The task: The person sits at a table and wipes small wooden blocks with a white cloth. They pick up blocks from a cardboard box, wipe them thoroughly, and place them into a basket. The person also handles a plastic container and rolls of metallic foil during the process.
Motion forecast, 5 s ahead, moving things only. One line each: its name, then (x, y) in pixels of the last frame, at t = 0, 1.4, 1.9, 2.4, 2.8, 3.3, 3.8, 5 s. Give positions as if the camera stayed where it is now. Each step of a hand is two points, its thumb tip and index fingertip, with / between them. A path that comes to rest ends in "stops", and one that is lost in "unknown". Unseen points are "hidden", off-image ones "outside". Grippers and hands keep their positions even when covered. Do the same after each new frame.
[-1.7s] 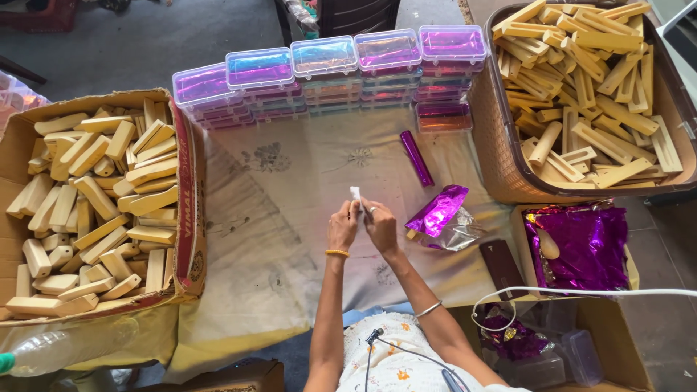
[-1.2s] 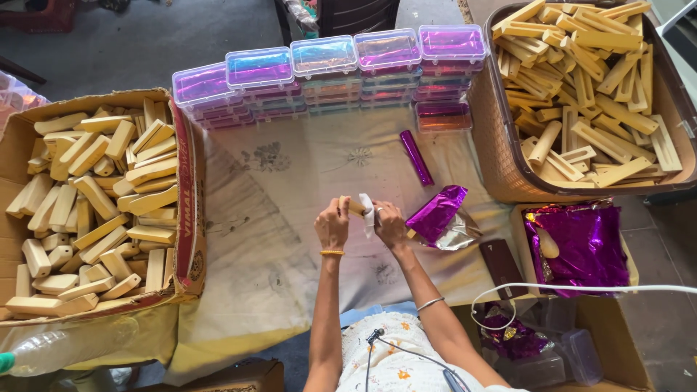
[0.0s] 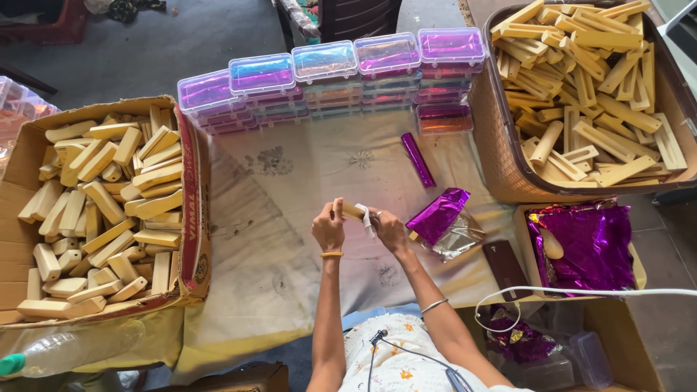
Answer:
slotted wooden block: (356, 212) (347, 208) (358, 210) (358, 208) (354, 207) (350, 208) (355, 208) (342, 204)
white cloth: (366, 218) (375, 209) (383, 206) (387, 208) (381, 209) (361, 205) (361, 206) (363, 219)
left hand: (340, 198)/(341, 205) (316, 197)/(327, 205) (338, 200)/(341, 202) (335, 201)/(344, 206) (332, 200)/(341, 208) (357, 214)/(352, 215) (363, 226)/(360, 222) (338, 202)/(337, 205)
right hand: (370, 217)/(366, 206) (385, 206)/(387, 193) (394, 200)/(379, 208) (389, 206)/(394, 195) (388, 200)/(386, 202) (363, 219)/(363, 203) (363, 219)/(360, 196) (357, 224)/(356, 213)

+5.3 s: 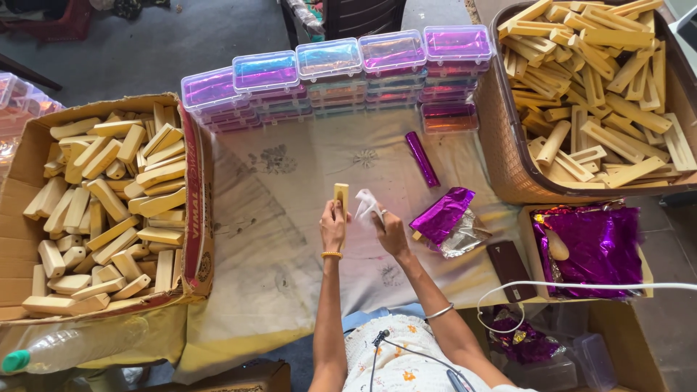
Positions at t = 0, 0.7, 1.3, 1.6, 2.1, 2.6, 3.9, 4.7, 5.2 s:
slotted wooden block: (341, 203) (369, 222) (370, 219) (360, 214) (356, 210) (363, 218) (368, 217) (361, 211) (362, 212)
white cloth: (367, 206) (379, 215) (383, 213) (382, 214) (357, 199) (370, 224) (372, 219) (367, 215) (367, 211)
left hand: (337, 199)/(343, 205) (378, 219)/(372, 220) (378, 220)/(368, 219) (352, 211)/(347, 209) (357, 204)/(353, 206) (361, 205)/(355, 207) (365, 204)/(356, 207) (355, 197)/(358, 203) (357, 198)/(356, 199)
right hand: (370, 215)/(369, 206) (384, 207)/(386, 200) (392, 199)/(386, 209) (385, 205)/(385, 203) (363, 215)/(364, 193) (371, 227)/(373, 221) (370, 224)/(375, 222) (363, 210)/(365, 203) (360, 206)/(363, 208)

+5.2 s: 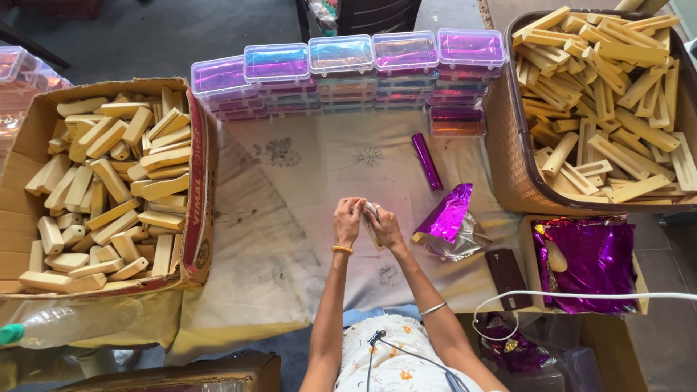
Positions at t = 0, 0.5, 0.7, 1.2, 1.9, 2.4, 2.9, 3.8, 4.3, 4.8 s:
slotted wooden block: (366, 215) (347, 175) (341, 192) (351, 192) (346, 197) (358, 204) (376, 215) (382, 227) (389, 214) (389, 214)
white cloth: (371, 213) (361, 193) (351, 211) (350, 198) (338, 232) (369, 217) (388, 182) (393, 213) (407, 218) (381, 207)
left hand: (361, 200)/(360, 201) (354, 187)/(346, 175) (342, 185)/(333, 176) (327, 195)/(354, 186) (332, 196)/(349, 182) (349, 199)/(367, 192) (361, 199)/(384, 200) (392, 243)/(390, 227) (389, 233)/(388, 218) (391, 229)/(387, 210)
right hand: (365, 208)/(367, 210) (365, 194)/(365, 188) (359, 209)/(358, 201) (342, 214)/(350, 189) (350, 238)/(335, 228) (375, 216)/(371, 207) (389, 173)/(394, 163) (402, 197)/(391, 207) (409, 197)/(396, 200) (413, 197)/(383, 189)

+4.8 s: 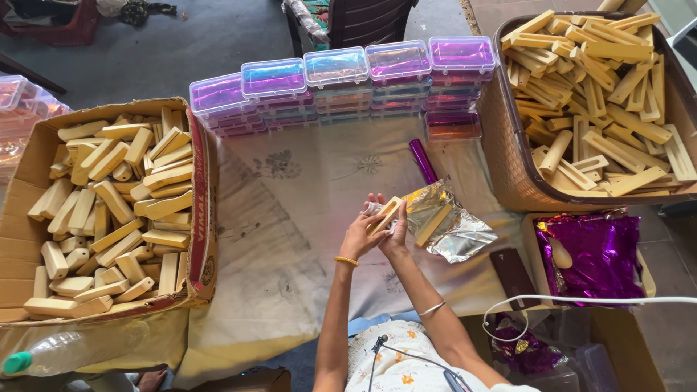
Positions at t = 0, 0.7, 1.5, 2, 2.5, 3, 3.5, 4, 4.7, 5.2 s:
slotted wooden block: (384, 218) (381, 227) (380, 219) (389, 225) (394, 222) (388, 214) (378, 203) (352, 209) (347, 210) (350, 218)
white cloth: (377, 211) (402, 220) (399, 215) (400, 207) (399, 213) (409, 214) (384, 216) (373, 217) (363, 220) (368, 223)
left hand: (387, 233)/(383, 213) (372, 250)/(378, 232) (364, 224)/(365, 223) (372, 253)/(386, 233) (387, 240)/(391, 229) (354, 212)/(374, 224) (356, 215)/(363, 220) (363, 220)/(355, 208) (356, 218)/(356, 213) (341, 214)/(358, 217)
right hand: (407, 200)/(378, 193) (415, 191)/(410, 205) (419, 198)/(393, 206) (408, 195)/(397, 199) (412, 195)/(398, 203) (399, 203)/(406, 200) (380, 204)/(392, 198) (373, 211)/(374, 206) (363, 220)/(359, 212) (366, 215)/(369, 211)

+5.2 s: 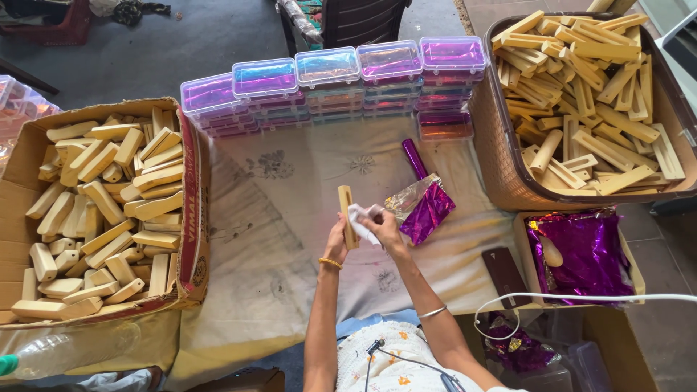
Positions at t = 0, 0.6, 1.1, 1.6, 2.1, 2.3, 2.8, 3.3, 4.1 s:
slotted wooden block: (347, 216) (351, 216) (359, 217) (359, 222) (361, 224) (347, 217) (346, 216) (352, 212) (365, 224)
white cloth: (365, 221) (370, 243) (373, 225) (372, 235) (375, 223) (361, 244) (364, 212) (360, 228) (377, 221)
left hand: (339, 212)/(355, 215) (346, 215)/(359, 212) (359, 217)/(369, 221) (358, 221)/(367, 226) (362, 226)/(369, 230) (344, 216)/(353, 220) (337, 212)/(352, 214) (343, 213)/(355, 220) (359, 222)/(369, 230)
right hand: (363, 213)/(366, 209) (361, 232)/(363, 226) (374, 212)/(376, 211) (368, 223)/(374, 220) (372, 215)/(377, 214) (354, 238)/(359, 235) (373, 207)/(383, 198) (355, 237)/(354, 229) (372, 210)/(384, 204)

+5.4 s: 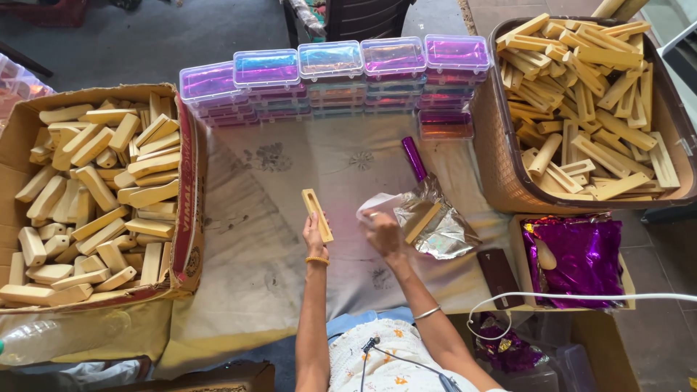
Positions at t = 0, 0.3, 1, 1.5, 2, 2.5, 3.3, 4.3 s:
slotted wooden block: (317, 215) (319, 216) (329, 223) (333, 217) stops
white cloth: (377, 208) (373, 228) (360, 244) (361, 222) (354, 216) (355, 215) (352, 221) (348, 235)
left hand: (314, 212)/(320, 209) (316, 214)/(322, 212) (329, 230)/(321, 221) (364, 233)/(359, 210) (342, 218)/(350, 206) (329, 204)/(333, 201) (345, 214)/(347, 207) (347, 219)/(351, 212)
right hand: (360, 221)/(362, 214) (362, 254)/(358, 244) (372, 236)/(388, 220) (368, 211)/(364, 203) (362, 223)/(375, 220) (378, 208)/(382, 207) (361, 224)/(368, 216) (358, 243)/(361, 227)

